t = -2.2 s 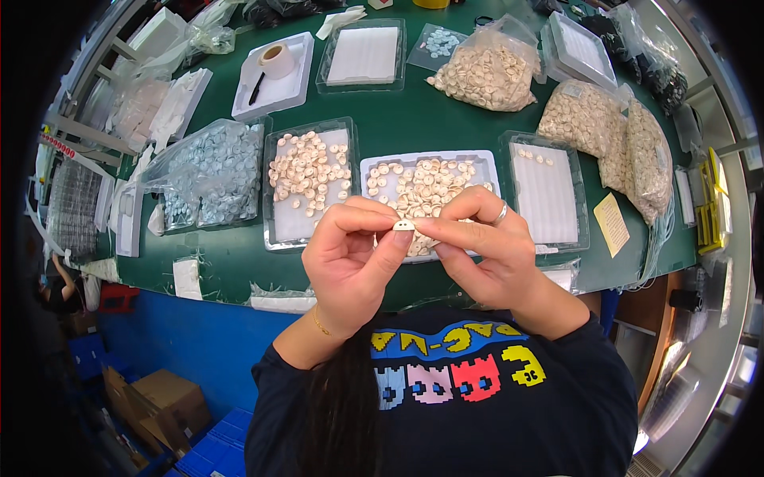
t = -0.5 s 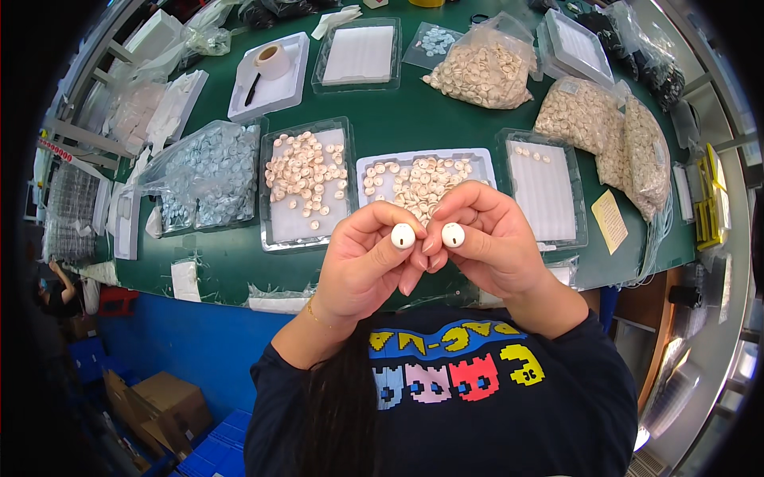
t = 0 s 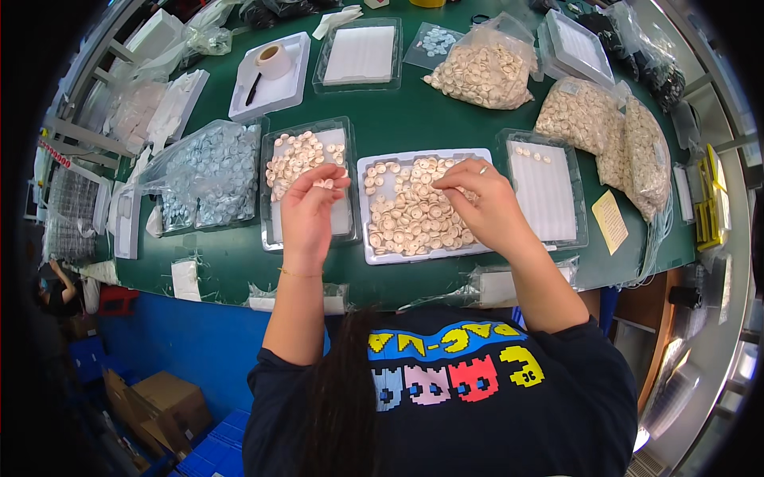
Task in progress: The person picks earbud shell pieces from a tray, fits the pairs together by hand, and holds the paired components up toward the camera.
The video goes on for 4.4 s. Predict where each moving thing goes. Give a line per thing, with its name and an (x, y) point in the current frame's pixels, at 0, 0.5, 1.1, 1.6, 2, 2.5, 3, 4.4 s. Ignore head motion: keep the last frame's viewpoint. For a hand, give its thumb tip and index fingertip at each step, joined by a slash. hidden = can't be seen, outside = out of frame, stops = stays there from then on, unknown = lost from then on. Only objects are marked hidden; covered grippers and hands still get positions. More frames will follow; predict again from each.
cream earbud shell: hidden hidden (413, 204) (423, 238) (418, 238) (408, 241) (413, 228) hidden
cream earbud shell: hidden hidden (440, 203) (443, 235) (443, 239) (460, 239) (457, 229) hidden
left hand: (333, 191)/(339, 169) (387, 206)/(383, 206) (405, 206)/(410, 195) (418, 248)/(411, 229) (413, 244)/(410, 230) (407, 243)/(426, 237) (409, 232)/(426, 225) (399, 203)/(396, 194)
right hand: (451, 193)/(441, 186) (442, 210)/(444, 205) (447, 207)/(441, 195) (443, 243)/(442, 221) (447, 242)/(443, 219) (463, 238)/(443, 208) (457, 227)/(448, 201) (442, 204)/(435, 195)

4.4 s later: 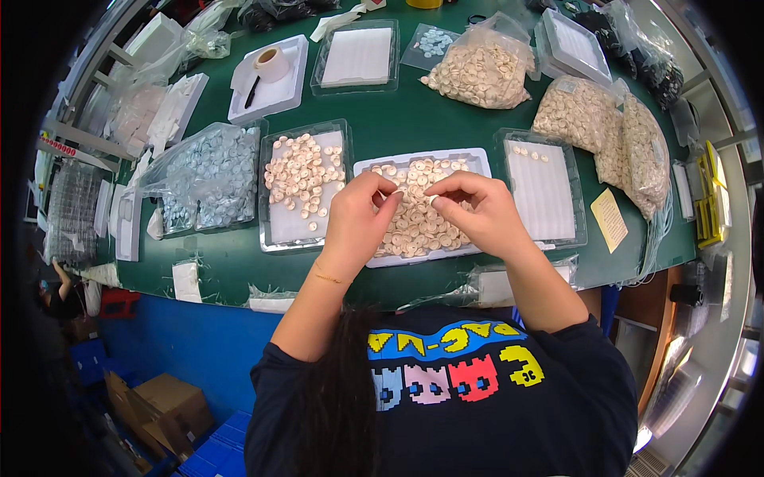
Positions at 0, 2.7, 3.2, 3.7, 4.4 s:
cream earbud shell: (399, 194) (402, 211) hidden hidden hidden
cream earbud shell: (432, 199) (454, 215) hidden hidden hidden
left hand: (397, 203)/(393, 194) (399, 211)/(419, 215) (333, 174)/(340, 156) (392, 206)/(388, 199) (390, 204)/(388, 197)
right hand: (439, 204)/(431, 195) (456, 215)/(444, 199) (449, 193)/(440, 187) (435, 214)/(435, 209) (437, 202)/(431, 193)

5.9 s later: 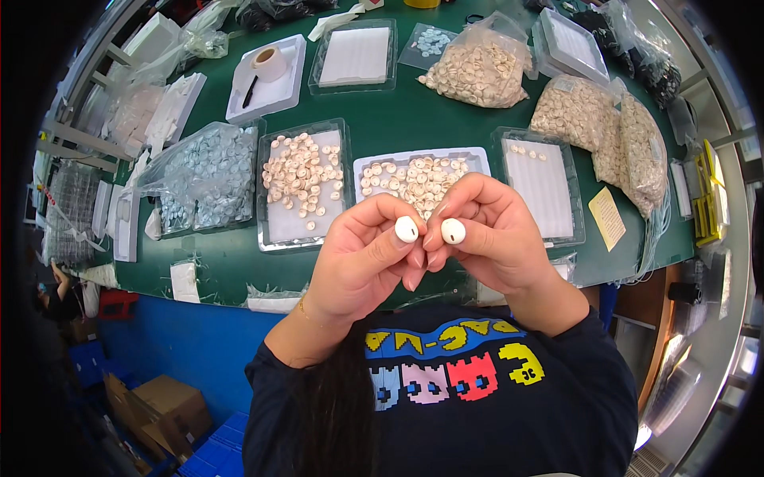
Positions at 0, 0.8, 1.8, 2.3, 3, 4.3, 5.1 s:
cream earbud shell: (452, 231) (458, 212) hidden hidden hidden hidden hidden
cream earbud shell: hidden hidden hidden hidden (395, 199) (410, 233) (404, 230)
cream earbud shell: hidden hidden hidden hidden hidden (433, 233) (452, 222)
left hand: (400, 228)/(414, 224) (391, 222)/(418, 228) (336, 190)/(345, 170) (390, 200)/(387, 194) (389, 204)/(402, 191) (410, 245)/(398, 226) (401, 230)/(417, 228)
right hand: (457, 228)/(444, 209) (464, 206)/(441, 198) (444, 188)/(431, 178) (437, 204)/(435, 198) (436, 197)/(432, 198) (438, 234)/(436, 213) (452, 215)/(433, 212)

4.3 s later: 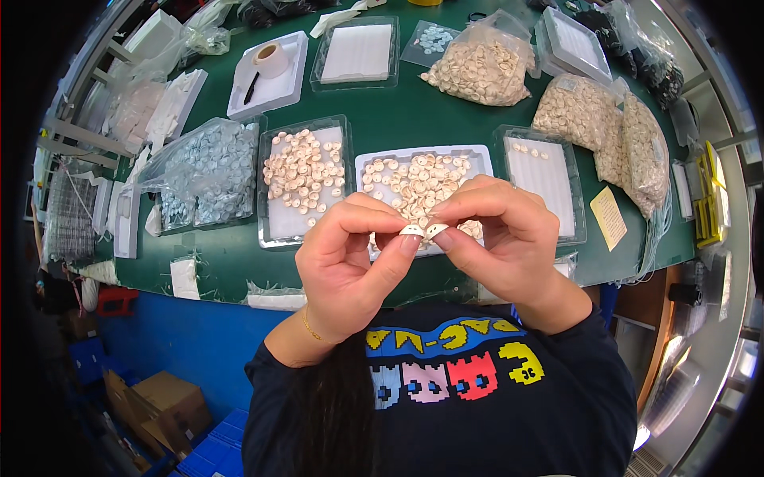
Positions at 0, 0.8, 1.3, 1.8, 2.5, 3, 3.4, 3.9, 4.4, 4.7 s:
cream earbud shell: (412, 230) (405, 227) (398, 221) (394, 219) (399, 217) hidden hidden hidden hidden hidden
cream earbud shell: (434, 230) (454, 219) (455, 215) (453, 217) (465, 208) hidden hidden hidden hidden hidden
left hand: (412, 242)/(399, 224) (402, 227)/(418, 225) (393, 221)/(420, 230) (389, 216)/(416, 231) (396, 215)/(418, 226) (338, 175)/(344, 158) (394, 206)/(392, 199) (390, 198)/(388, 196) (398, 202)/(396, 199) (394, 194)/(395, 186)
right hand: (440, 232)/(438, 211) (454, 213)/(435, 209) (459, 209)/(439, 229) (454, 213)/(439, 234) (463, 205)/(440, 219) (445, 186)/(436, 179) (433, 203)/(431, 197) (437, 197)/(437, 194) (439, 197)/(441, 195) (438, 188)/(434, 182)

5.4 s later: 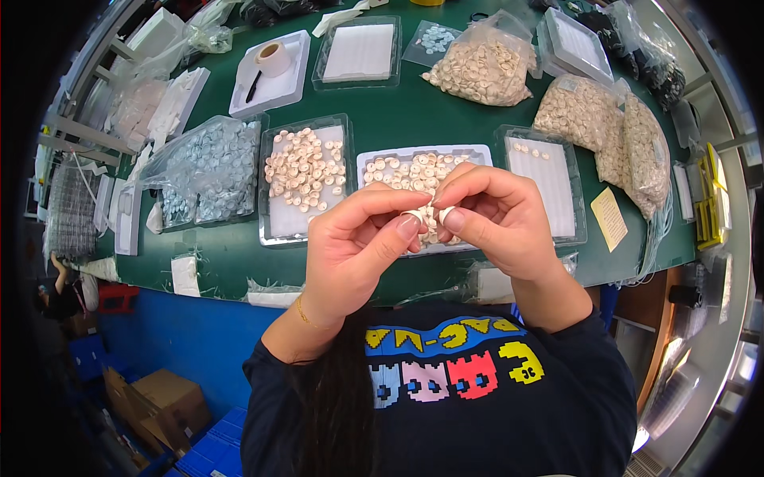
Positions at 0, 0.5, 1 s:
left hand: (410, 225)/(419, 193) (416, 236)/(408, 217) (407, 230)/(405, 211)

